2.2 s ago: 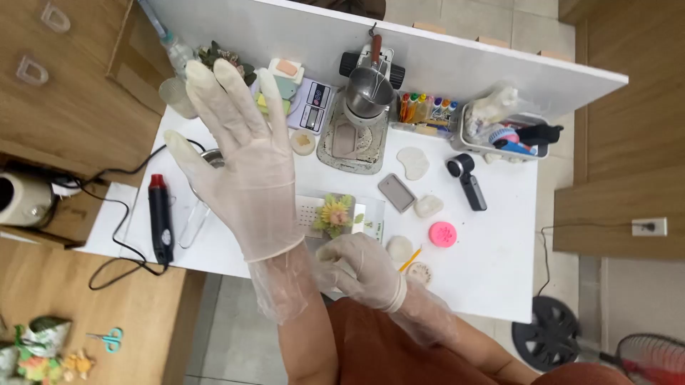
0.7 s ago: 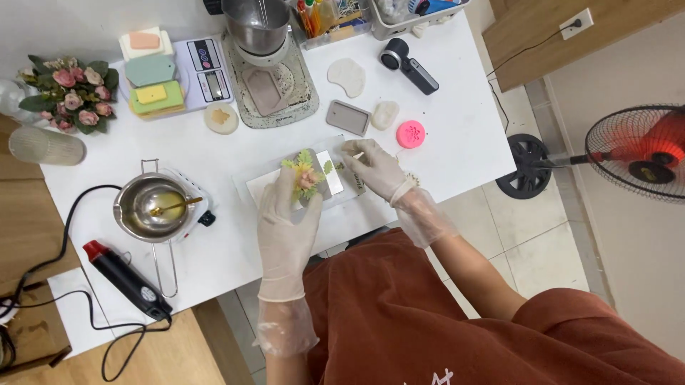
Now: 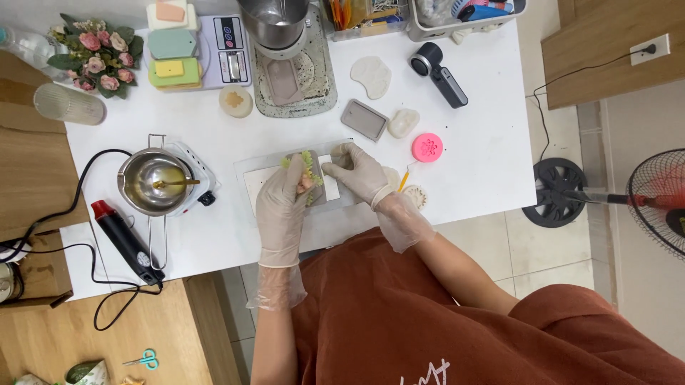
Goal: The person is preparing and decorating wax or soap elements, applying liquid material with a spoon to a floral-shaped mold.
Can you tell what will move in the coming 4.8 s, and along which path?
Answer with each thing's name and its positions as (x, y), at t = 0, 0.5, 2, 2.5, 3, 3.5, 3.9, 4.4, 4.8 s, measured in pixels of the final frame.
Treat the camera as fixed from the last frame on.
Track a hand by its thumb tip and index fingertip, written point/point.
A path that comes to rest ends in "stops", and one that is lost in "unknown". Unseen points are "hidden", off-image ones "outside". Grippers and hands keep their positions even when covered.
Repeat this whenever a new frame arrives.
yellow and pink wax flower with green leaves: (304, 179) (275, 181) (291, 179) stops
steel melting pot with wire handle: (156, 182) (156, 182) (156, 182) (156, 182) (140, 174) (131, 183) (94, 195) (121, 199) (124, 212)
small gold spoon: (177, 183) (177, 183) (177, 183) (177, 183) (177, 183) (147, 177) (150, 183) (204, 186) (228, 188)
left hand: (306, 185)/(304, 153) (285, 183)/(272, 151) (233, 222)/(204, 183) (97, 230)/(95, 220) (167, 206)/(200, 206) (177, 208)/(190, 238) (159, 231)/(170, 265) (183, 244)/(191, 275) (182, 257)/(188, 290)
right hand: (324, 168)/(334, 158) (330, 162)/(341, 167) (327, 154)/(344, 165) (245, 167)/(255, 166) (210, 157)/(218, 159) (156, 169)/(154, 165) (183, 177)/(181, 178) (240, 171)/(237, 178) (271, 163)/(260, 176)

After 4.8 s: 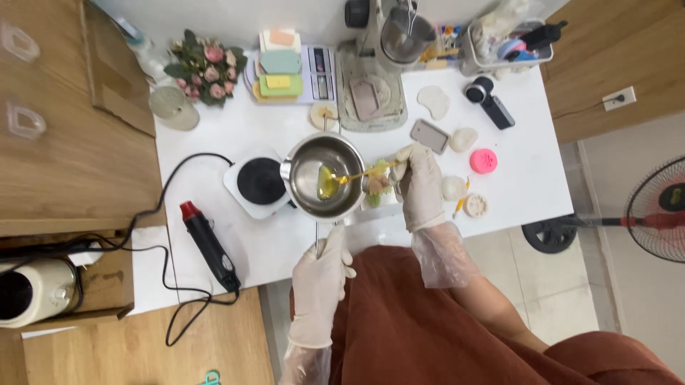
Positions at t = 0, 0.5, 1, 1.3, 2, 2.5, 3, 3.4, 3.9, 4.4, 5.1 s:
steel melting pot with wire handle: (325, 175) (351, 186) (392, 186) (393, 180) (292, 181) (280, 176) stops
small gold spoon: (366, 172) (394, 178) (422, 170) (446, 159) (450, 153) (450, 152) (451, 158) (452, 157) (452, 157) (456, 152) (296, 180)
left hand: (337, 232)/(344, 264) (364, 237)/(373, 268) (409, 237)/(420, 267) (413, 229)/(426, 257) (306, 212)/(330, 231) (296, 202)/(320, 216) (274, 231)/(257, 241) (280, 228)/(263, 234) (279, 231)/(261, 236) (279, 234)/(263, 238) (272, 264)/(254, 266)
right hand: (416, 146)/(400, 159) (447, 153)/(430, 164) (480, 141)/(459, 155) (499, 129)/(485, 141) (493, 130)/(481, 140) (492, 129)/(480, 141) (493, 135)/(478, 147) (494, 137)/(479, 149) (494, 136)/(480, 148) (501, 128)/(488, 140) (328, 168)/(314, 174)

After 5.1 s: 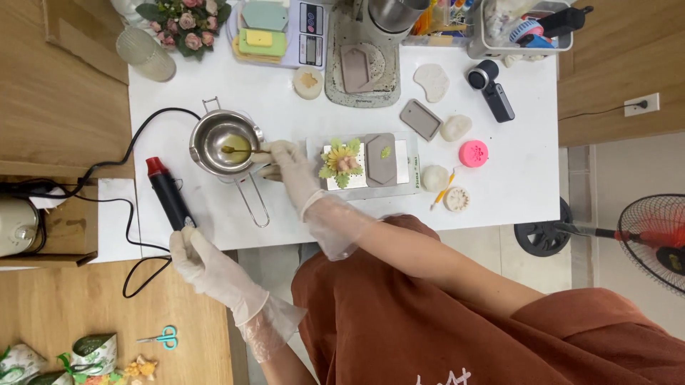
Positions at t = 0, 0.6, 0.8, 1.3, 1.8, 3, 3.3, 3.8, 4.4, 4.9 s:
yellow and pink wax flower with green leaves: (341, 163) (341, 163) (341, 162) (364, 159) (377, 160) (385, 152) (387, 151) (390, 150) (393, 148) (376, 162)
left hand: (200, 233)/(184, 232) (340, 173)/(328, 136) (356, 171)/(355, 134) (383, 160)/(387, 132) (397, 158)/(391, 137) (399, 154)/(394, 140) (404, 152)/(396, 138) (403, 151)/(395, 150) (403, 158)/(387, 132) (384, 177)/(360, 152)
right hand: (278, 144)/(264, 147) (310, 232)/(302, 221) (357, 239)/(340, 234) (430, 153)/(416, 150) (421, 152)/(409, 152) (388, 144)/(397, 122) (386, 148)/(395, 124) (384, 150)/(393, 126) stops

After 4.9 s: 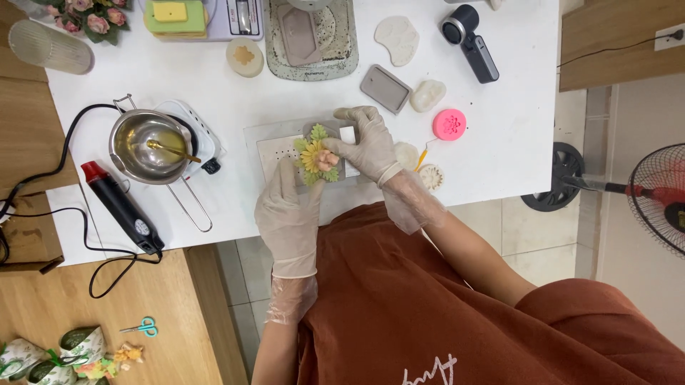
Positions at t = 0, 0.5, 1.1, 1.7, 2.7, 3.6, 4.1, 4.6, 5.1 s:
left hand: (320, 181)/(286, 158) (312, 188)/(275, 168) (304, 195)/(264, 176) (301, 196)/(264, 176) (312, 194)/(278, 170) (333, 162)/(318, 142) (333, 158)/(320, 141) (331, 156)/(319, 135) (334, 156)/(323, 136)
right hand: (325, 147)/(338, 114) (327, 145)/(341, 117) (330, 143)/(343, 118) (330, 142)/(345, 118) (329, 143)/(341, 118) (346, 137)/(352, 120) (347, 137)/(353, 120) (348, 136)/(353, 121) (350, 150)/(353, 127)

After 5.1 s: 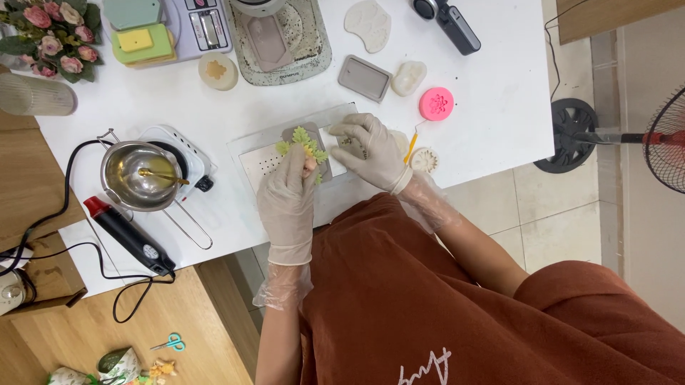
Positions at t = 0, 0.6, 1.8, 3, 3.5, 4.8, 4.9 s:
left hand: (316, 164)/(301, 147) (314, 162)/(301, 148) (310, 162)/(302, 138) (306, 160)/(308, 148) (303, 160)/(310, 137) (305, 162)/(306, 143) (306, 162)/(307, 146)
right hand: (335, 152)/(334, 129) (329, 163)/(331, 149) (322, 164)/(327, 147) (318, 162)/(330, 153) (318, 168)/(326, 157) (319, 165)/(331, 152) (319, 165)/(331, 154)

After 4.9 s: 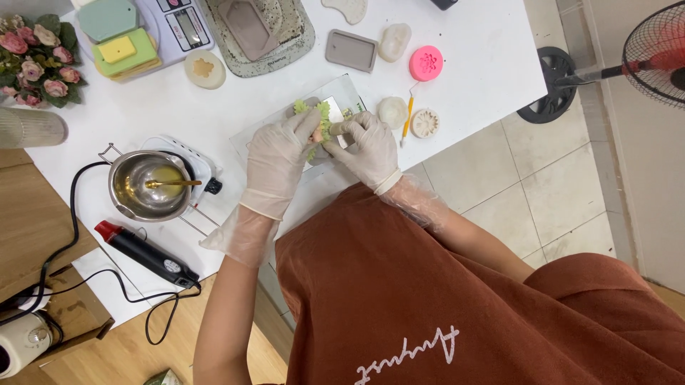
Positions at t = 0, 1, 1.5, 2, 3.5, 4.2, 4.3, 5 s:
left hand: (315, 142)/(315, 125) (316, 130)/(299, 96) (313, 129)/(313, 93) (329, 143)/(309, 112) (327, 136)/(308, 108) stops
right hand: (327, 146)/(338, 133) (332, 130)/(336, 117) (331, 122)/(332, 107) (330, 120)/(328, 107) (325, 115)/(326, 103) (326, 112)/(325, 102) (326, 111)/(326, 102) (336, 112)/(322, 103)

